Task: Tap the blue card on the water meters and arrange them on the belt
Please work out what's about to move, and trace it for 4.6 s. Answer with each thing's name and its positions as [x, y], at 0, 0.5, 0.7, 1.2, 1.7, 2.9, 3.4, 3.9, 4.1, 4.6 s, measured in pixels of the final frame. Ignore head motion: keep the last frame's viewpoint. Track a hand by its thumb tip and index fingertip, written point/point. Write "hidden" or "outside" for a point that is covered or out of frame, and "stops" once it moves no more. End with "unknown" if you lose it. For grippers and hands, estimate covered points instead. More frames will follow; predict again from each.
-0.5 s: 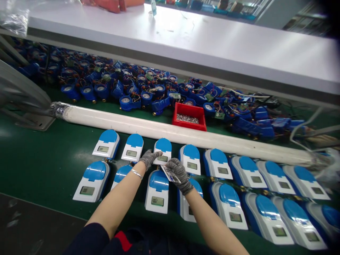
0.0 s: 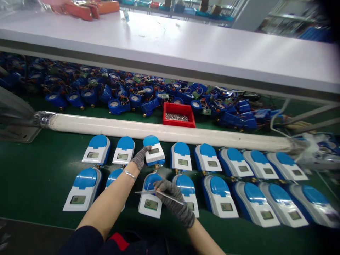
blue card: [159, 194] [165, 185] [168, 181] [89, 162] [82, 172] [68, 222] [74, 203] [78, 189] [76, 162] [53, 167]
blue and white water meter: [154, 150] [65, 168] outside [30, 183] [16, 179] [20, 183] stops
blue and white water meter: [97, 149] [97, 149] [97, 149] [97, 149] [97, 149] [68, 156] [61, 157] [7, 136] outside outside
blue and white water meter: [83, 189] [83, 189] [83, 189] [83, 189] [83, 189] [83, 189] [87, 181] [90, 175] [81, 166] [63, 170]

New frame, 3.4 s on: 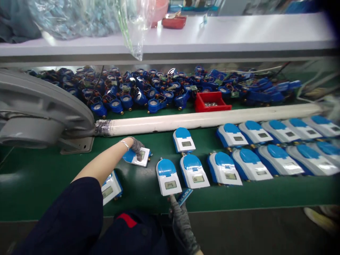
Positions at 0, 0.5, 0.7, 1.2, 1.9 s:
blue card: [175, 188] [166, 179] [153, 156] [137, 165] [142, 185]
blue and white water meter: [110, 188] [110, 188] [110, 188] [110, 188] [120, 172]
blue and white water meter: [137, 156] [104, 142] [62, 169] [64, 198] [72, 198]
blue and white water meter: [163, 173] [158, 169] [147, 163] [134, 169] [138, 183]
left hand: [143, 157]/[144, 151] [99, 142]/[104, 129] [52, 166]/[61, 155] [68, 188]/[66, 168] [114, 181]/[107, 166]

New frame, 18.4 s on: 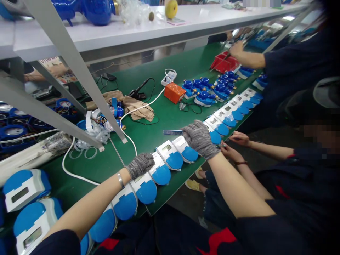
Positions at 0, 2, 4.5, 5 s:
blue and white water meter: [82, 242] outside hidden hidden
left hand: [153, 168]/[153, 167] outside/[63, 253] unknown

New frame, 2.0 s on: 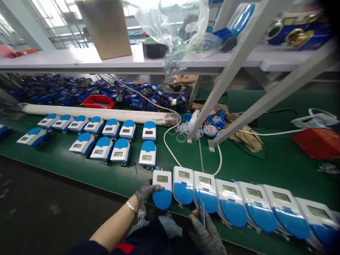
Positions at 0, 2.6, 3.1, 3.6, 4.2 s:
blue card: hidden hidden [50, 151] [59, 146] [67, 140]
blue and white water meter: [162, 188] [33, 148] [28, 148] [38, 134] [43, 133]
blue and white water meter: [183, 186] [38, 156] [46, 153] [56, 146] [66, 138]
left hand: [163, 188]/[164, 182] [34, 152]/[42, 156] [28, 150]/[41, 145] [39, 135]/[47, 137] [42, 134]/[51, 136]

